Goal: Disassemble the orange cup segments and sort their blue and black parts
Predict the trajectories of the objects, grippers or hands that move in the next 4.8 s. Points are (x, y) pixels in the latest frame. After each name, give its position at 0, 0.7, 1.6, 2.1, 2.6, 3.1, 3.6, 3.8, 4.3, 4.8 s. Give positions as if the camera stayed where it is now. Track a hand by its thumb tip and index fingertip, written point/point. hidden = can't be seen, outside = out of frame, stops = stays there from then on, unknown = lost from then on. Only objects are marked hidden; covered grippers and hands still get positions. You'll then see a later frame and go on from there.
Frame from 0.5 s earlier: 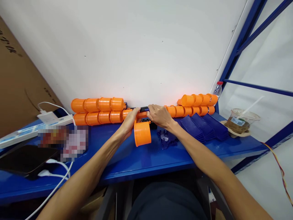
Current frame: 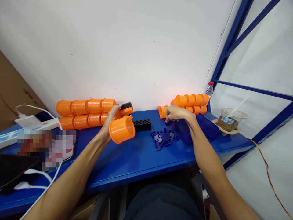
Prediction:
orange cup-shaped dispenser: (131, 131) (127, 130) (120, 119) (121, 120) (122, 121) (121, 121) (124, 122) (125, 122) (164, 96) (170, 100)
black roller: (134, 109) (132, 108) (152, 120) (149, 126) (149, 127) stops
right hand: (166, 120)/(169, 120) (148, 109)/(147, 110) (154, 118)/(155, 118) (153, 129)/(152, 129) (155, 126)/(151, 127) (154, 126)/(150, 126) (144, 123)/(131, 113) (135, 131)/(119, 120) (171, 102)/(166, 95) (176, 103)/(170, 99)

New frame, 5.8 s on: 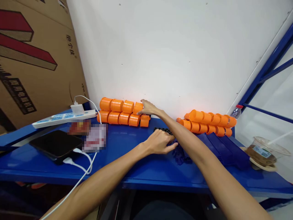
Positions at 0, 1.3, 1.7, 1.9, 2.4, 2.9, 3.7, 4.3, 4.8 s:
orange cup-shaped dispenser: (138, 108) (169, 143) (164, 140) (161, 138) (164, 141) (165, 143) (158, 129) stops
small blue plastic clip: hidden (164, 120) (187, 111) hidden hidden hidden hidden hidden hidden
black roller: hidden (162, 118) (160, 117) (159, 117) (161, 119) (164, 121) (167, 134) stops
left hand: (177, 144)/(168, 146) (162, 115)/(159, 126) unknown
right hand: (137, 114)/(141, 104) (164, 122)/(165, 121) (186, 112)/(183, 119) (191, 134)/(197, 136) (191, 141)/(191, 144) (169, 124)/(168, 124) (169, 133)/(170, 133) (167, 137)/(168, 137) (170, 135)/(169, 134)

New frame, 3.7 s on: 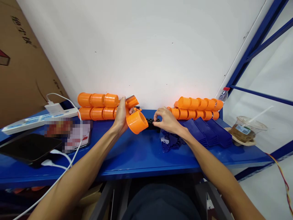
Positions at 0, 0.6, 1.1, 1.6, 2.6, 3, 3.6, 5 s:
orange cup-shaped dispenser: (136, 119) (137, 120) (137, 120) (137, 120) (163, 113) (164, 113) stops
orange cup-shaped dispenser: (128, 113) (128, 113) (128, 113) (128, 113) (128, 113) (128, 113) (128, 113) (146, 129)
small blue plastic clip: hidden hidden hidden hidden hidden hidden (137, 109) (149, 109)
right hand: (155, 122)/(156, 122) (155, 126)/(156, 126) (158, 124)/(156, 123) (152, 127)/(136, 114) (166, 120)/(163, 110) (167, 120)/(165, 111) (155, 110)/(152, 100) (147, 112)/(150, 110)

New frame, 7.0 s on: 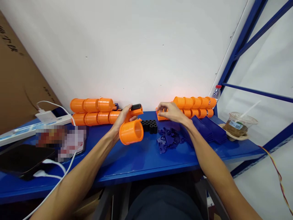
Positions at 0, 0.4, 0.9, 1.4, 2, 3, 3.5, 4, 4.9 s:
orange cup-shaped dispenser: (131, 128) (138, 135) (126, 119) (127, 120) (127, 120) (128, 122) (147, 107) (148, 114) (152, 112)
black roller: (136, 107) (143, 110) (144, 123) (146, 125) (146, 125) hidden hidden hidden hidden
left hand: (133, 104)/(132, 113) (142, 105)/(140, 116) (113, 94)/(117, 105) (115, 94)/(119, 106) (116, 94)/(120, 106) (117, 96)/(122, 109) (114, 94)/(125, 103) stops
right hand: (159, 115)/(157, 114) (144, 113)/(147, 112) (146, 121)/(147, 120) (147, 127)/(147, 127) (147, 127)/(148, 128) (140, 129)/(125, 120) (150, 114)/(148, 103) (149, 118)/(147, 113) (159, 126)/(161, 124)

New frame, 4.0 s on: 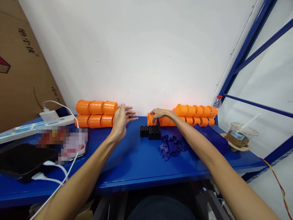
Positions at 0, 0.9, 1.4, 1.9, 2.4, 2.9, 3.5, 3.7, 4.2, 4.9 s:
orange cup-shaped dispenser: (110, 108) (110, 108) (110, 108) (110, 108) (110, 103) (128, 123) (143, 138) (141, 140) (135, 134) (139, 139)
small blue plastic clip: (121, 109) (121, 109) (121, 109) (121, 109) (128, 107) (136, 104) (148, 116) (149, 117) hidden hidden
black roller: hidden hidden hidden hidden hidden (131, 102) (146, 114) (147, 115) (141, 111) (145, 115)
left hand: (123, 100)/(131, 108) (123, 100)/(131, 107) (123, 100)/(130, 107) (86, 99)/(94, 100) (86, 99)/(93, 100) (127, 99)/(134, 108) (146, 110)/(142, 122) (144, 110)/(141, 123) (138, 107)/(140, 117) (144, 109)/(145, 120)
right hand: (152, 124)/(149, 118) (162, 132)/(164, 130) (167, 143)/(165, 140) (127, 115)/(126, 106) (109, 108)/(113, 102) (136, 131)/(124, 118) (146, 119)/(149, 118) (151, 118)/(151, 118) (176, 132)/(175, 131) (152, 117)/(151, 115)

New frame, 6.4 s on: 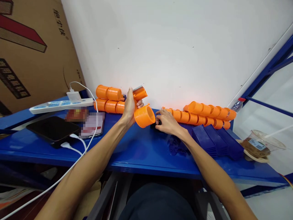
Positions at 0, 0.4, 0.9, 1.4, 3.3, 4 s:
orange cup-shaped dispenser: (120, 108) (120, 108) (120, 108) hidden (139, 99) (155, 125)
small blue plastic clip: hidden hidden hidden hidden (146, 90) (160, 103)
left hand: (130, 83)/(136, 98) (130, 82)/(137, 99) (131, 83)/(137, 98) (134, 87)/(143, 99) (154, 107)/(151, 100) (161, 101)/(157, 109)
right hand: (157, 125)/(157, 126) (156, 125)/(157, 126) (163, 119)/(158, 117) (156, 118)/(146, 107) (138, 105)/(138, 98) (162, 111)/(163, 108)

